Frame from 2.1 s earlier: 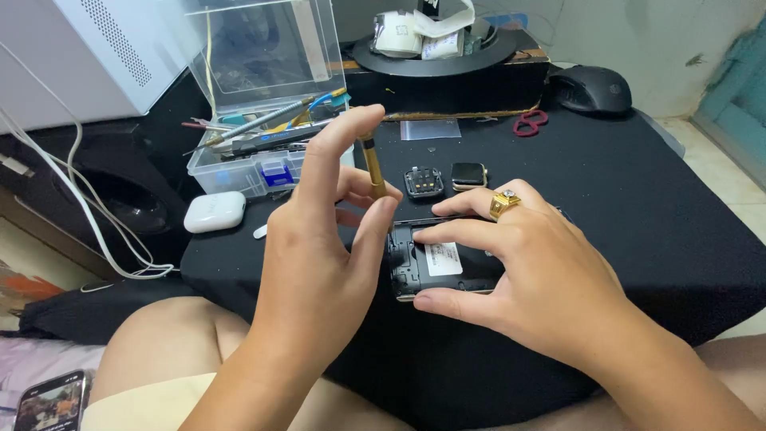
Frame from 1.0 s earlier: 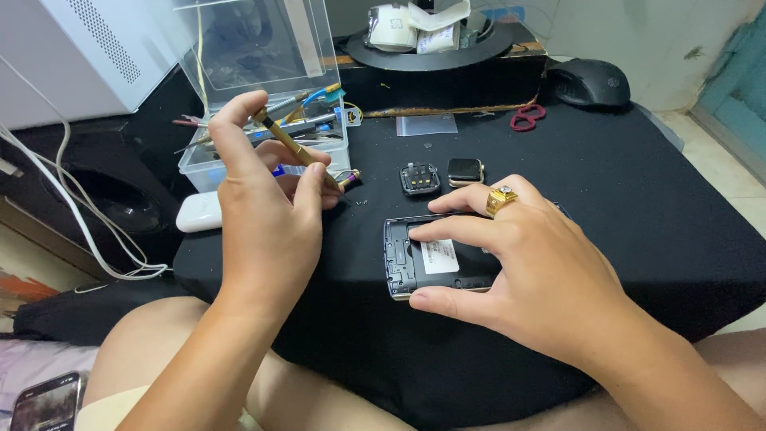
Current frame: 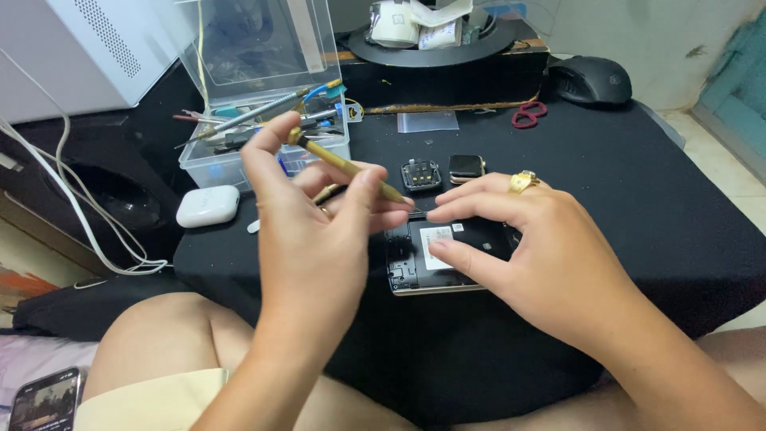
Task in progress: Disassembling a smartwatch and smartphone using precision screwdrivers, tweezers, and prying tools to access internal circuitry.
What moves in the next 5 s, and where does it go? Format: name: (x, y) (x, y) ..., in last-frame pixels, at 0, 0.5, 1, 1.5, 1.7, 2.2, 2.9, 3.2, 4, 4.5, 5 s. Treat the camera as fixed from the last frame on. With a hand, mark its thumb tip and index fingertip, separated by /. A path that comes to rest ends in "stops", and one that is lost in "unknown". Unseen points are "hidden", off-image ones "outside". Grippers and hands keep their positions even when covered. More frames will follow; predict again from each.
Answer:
gold precision screwdriver: (354, 172) (377, 182) (378, 182) (377, 183) (378, 184) (376, 181) (385, 188) (383, 188) (312, 174) (338, 190) (368, 186)
left hand: (373, 170)/(307, 124) (397, 181)/(335, 134) (398, 182)/(334, 131) (395, 182)/(333, 134) (396, 180)/(332, 135) (391, 181)/(331, 135) (407, 178)/(345, 141) (399, 179)/(343, 143) (341, 179)/(278, 116) (366, 199)/(313, 131) (385, 208)/(361, 125)
right hand: (433, 248)/(430, 227) (445, 239)/(450, 240) (443, 240)/(451, 238) (442, 236)/(452, 241) (444, 237)/(451, 238) (444, 236)/(454, 239) (441, 242)/(451, 244) (441, 240)/(451, 246) (444, 238)/(442, 252) stops

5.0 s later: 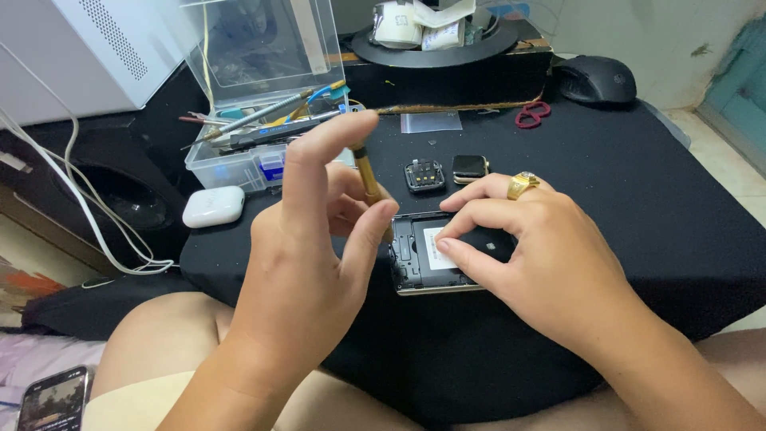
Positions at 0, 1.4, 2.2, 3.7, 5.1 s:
gold precision screwdriver: (371, 187) (383, 189) (392, 188) (385, 178) (367, 213)
left hand: (388, 209)/(364, 127) (371, 196)/(386, 120) (412, 205)/(405, 128) (409, 181)/(349, 119) (387, 226)/(344, 147)
right hand: (444, 242)/(445, 256) (446, 240)/(445, 250) (447, 241)/(444, 246) (446, 244)/(451, 248) (425, 301)/(419, 247)

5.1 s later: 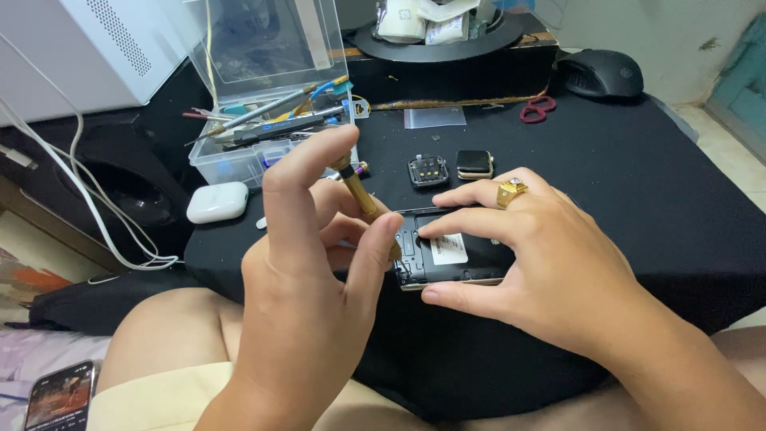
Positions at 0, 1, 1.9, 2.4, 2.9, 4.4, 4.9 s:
gold precision screwdriver: (367, 206) (394, 202) (402, 198) (405, 204) (410, 211) (305, 141) (269, 156)
left hand: (388, 219)/(345, 140) (381, 205)/(394, 128) (405, 203)/(413, 131) (417, 222)/(418, 139) (422, 238)/(424, 145) (319, 148)/(270, 81) (286, 160)/(224, 104)

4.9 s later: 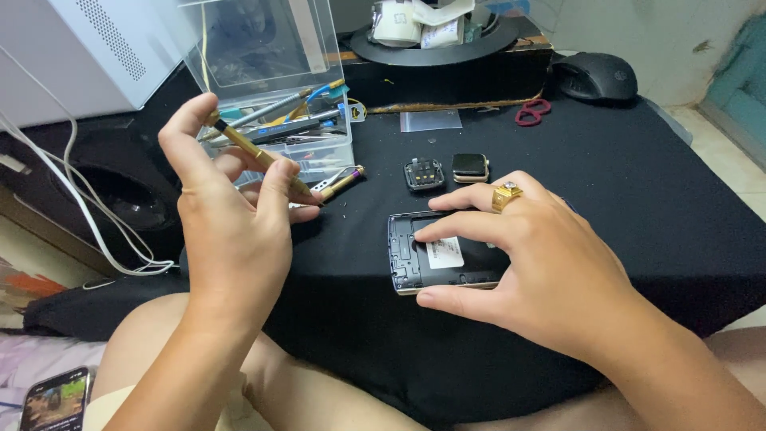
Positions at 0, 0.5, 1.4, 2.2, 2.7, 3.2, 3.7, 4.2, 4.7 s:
gold precision screwdriver: (266, 160) (290, 160) (381, 180) (381, 176) (380, 171) (352, 216) (363, 220) (385, 213) (388, 216)
left hand: (283, 165)/(220, 109) (313, 164)/(257, 121) (401, 182)/(347, 137) (404, 178)/(348, 133) (395, 180)/(349, 124) (370, 231)/(319, 149) (383, 238)/(343, 155) (384, 231)/(381, 143) (375, 218)/(395, 144)
right hand: (423, 301)/(419, 245) (423, 300)/(418, 244) (448, 236)/(448, 236) (450, 231)/(454, 235) (442, 245)/(444, 219) (423, 300)/(417, 244) stops

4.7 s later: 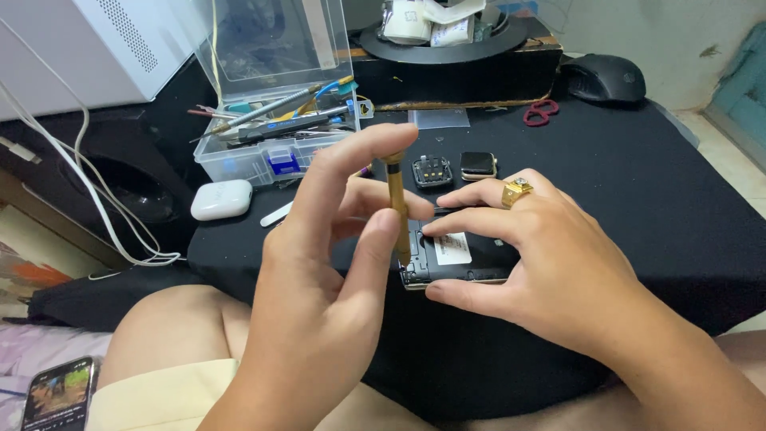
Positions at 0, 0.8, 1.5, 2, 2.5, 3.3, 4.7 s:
gold precision screwdriver: (399, 208) (400, 210) (286, 178) (290, 166) (369, 179) (389, 180) (297, 226)
black smartphone with exposed back: (485, 247) (485, 246) (482, 245) (482, 247) (486, 247) (486, 247) (507, 242)
left hand: (385, 210)/(407, 137) (411, 221)/(408, 140) (304, 182)/(238, 123) (307, 169)/(262, 117) (380, 175)/(334, 128) (400, 179)/(361, 124) (309, 222)/(256, 172)
right hand: (430, 293)/(424, 242) (430, 292)/(425, 243) (431, 295)/(423, 242) (441, 282)/(429, 208) (448, 244)/(447, 224) (456, 235)/(463, 238) (557, 302)/(548, 172)

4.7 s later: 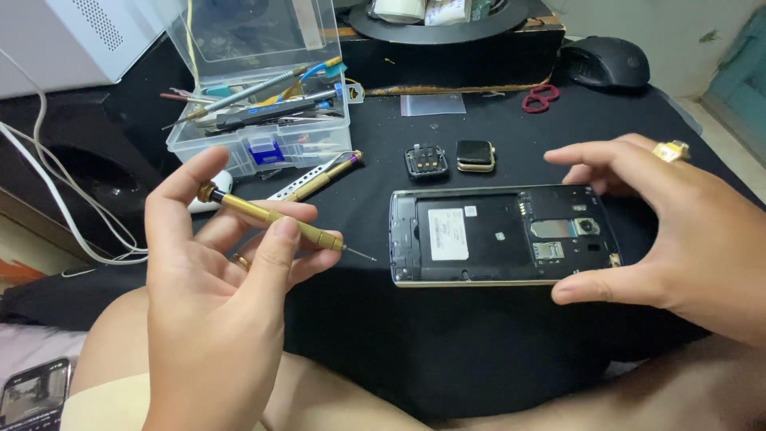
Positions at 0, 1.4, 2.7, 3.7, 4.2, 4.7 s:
gold precision screwdriver: (275, 220) (239, 224) (240, 192) (389, 164) (415, 155) (425, 154)
black smartphone with exposed back: (503, 235) (497, 238) (463, 231) stops
left hand: (288, 216)/(228, 161) (252, 220)/(182, 163) (264, 195)/(175, 139) (405, 177)/(365, 92) (422, 171)/(423, 74) (416, 172)/(432, 77)
right hand: (555, 298)/(548, 161) (423, 279)/(421, 262) (503, 279)/(505, 194) (507, 284)/(506, 186) (497, 284)/(486, 222) (499, 282)/(487, 222)

